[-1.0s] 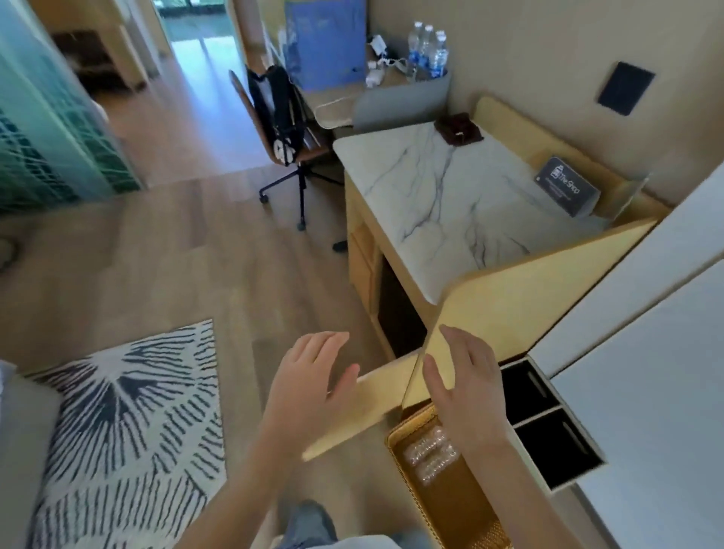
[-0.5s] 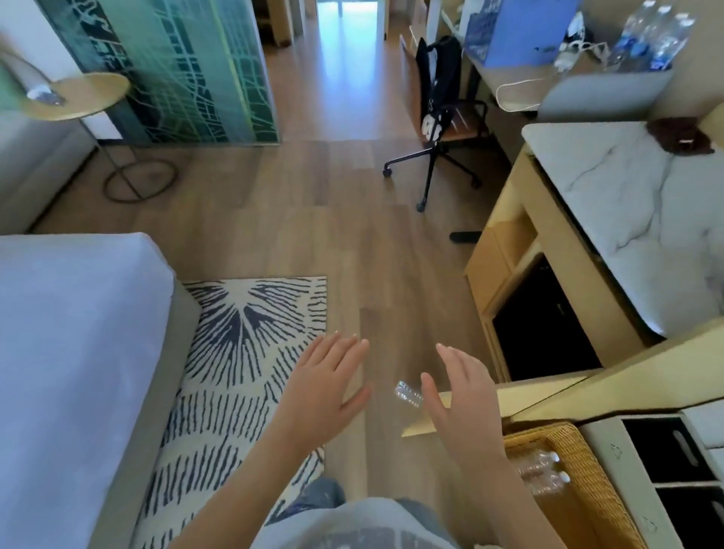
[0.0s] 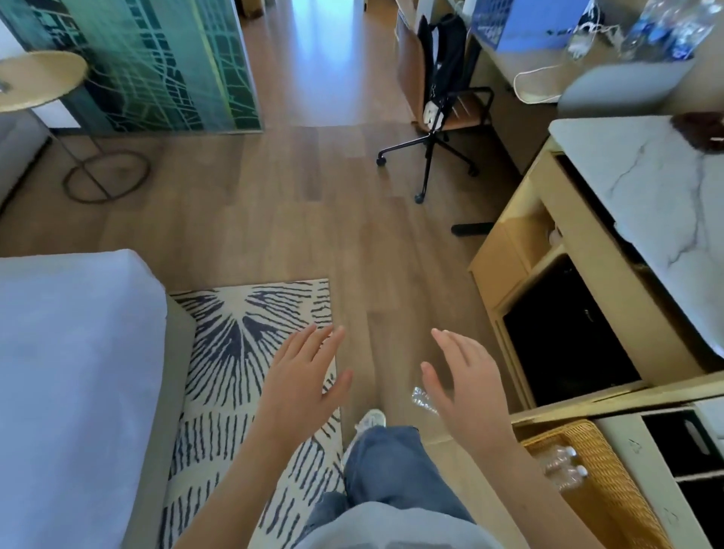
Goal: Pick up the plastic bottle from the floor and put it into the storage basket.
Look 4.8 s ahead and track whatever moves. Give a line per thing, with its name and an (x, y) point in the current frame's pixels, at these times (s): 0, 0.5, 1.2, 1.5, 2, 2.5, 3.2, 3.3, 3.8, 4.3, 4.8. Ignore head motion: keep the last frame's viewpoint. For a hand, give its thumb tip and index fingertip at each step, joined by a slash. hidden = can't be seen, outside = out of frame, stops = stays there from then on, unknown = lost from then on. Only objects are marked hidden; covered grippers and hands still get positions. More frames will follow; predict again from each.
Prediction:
clear plastic bottle with white cap: hidden (483, 384) (483, 384) (483, 384) (483, 384) (483, 384) (483, 384) (483, 384) (478, 385) (478, 378) (493, 334)
clear plastic bottle with white cap: (427, 401) (427, 401) (427, 401) (427, 401) (427, 401) (427, 401) (427, 401) (435, 404) (435, 405) (433, 404) (455, 371)
left hand: (348, 367)/(339, 333) (361, 209)/(360, 194) (459, 150)/(476, 148) (482, 182)/(503, 182) (508, 263)/(529, 267) (500, 346)/(514, 353) (461, 388)/(469, 389) (463, 391)/(468, 388) (475, 405)/(467, 398) (466, 389)/(467, 385) (469, 342)/(474, 341)
right hand: (425, 363)/(436, 337) (423, 235)/(437, 219) (518, 234)/(548, 241) (494, 260)/(521, 273) (505, 311)/(527, 332) (480, 367)/(491, 384) (436, 398)/(436, 420) (435, 399)/(433, 419) (434, 401)/(433, 419) (432, 399)/(430, 416) (451, 362)/(449, 380)

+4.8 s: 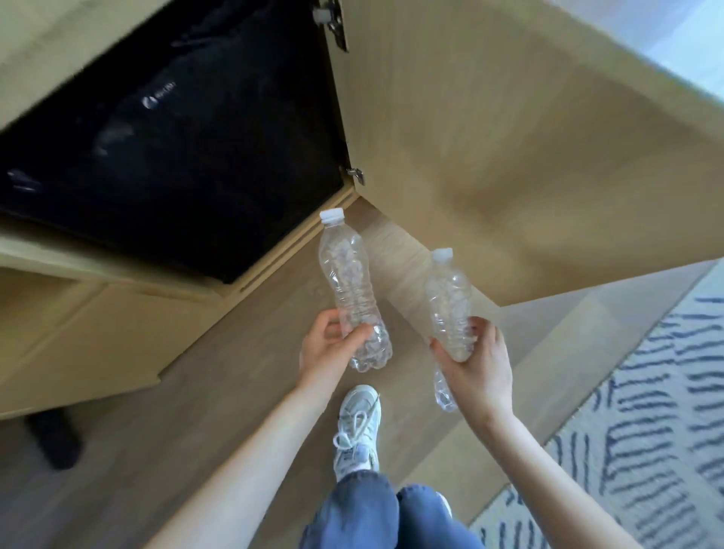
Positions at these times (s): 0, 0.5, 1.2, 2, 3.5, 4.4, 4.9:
clear plastic bottle with white cap: (354, 292) hidden hidden hidden outside (441, 94) (432, 107)
clear plastic bottle with white cap: (450, 326) hidden hidden hidden outside (456, 76) (448, 94)

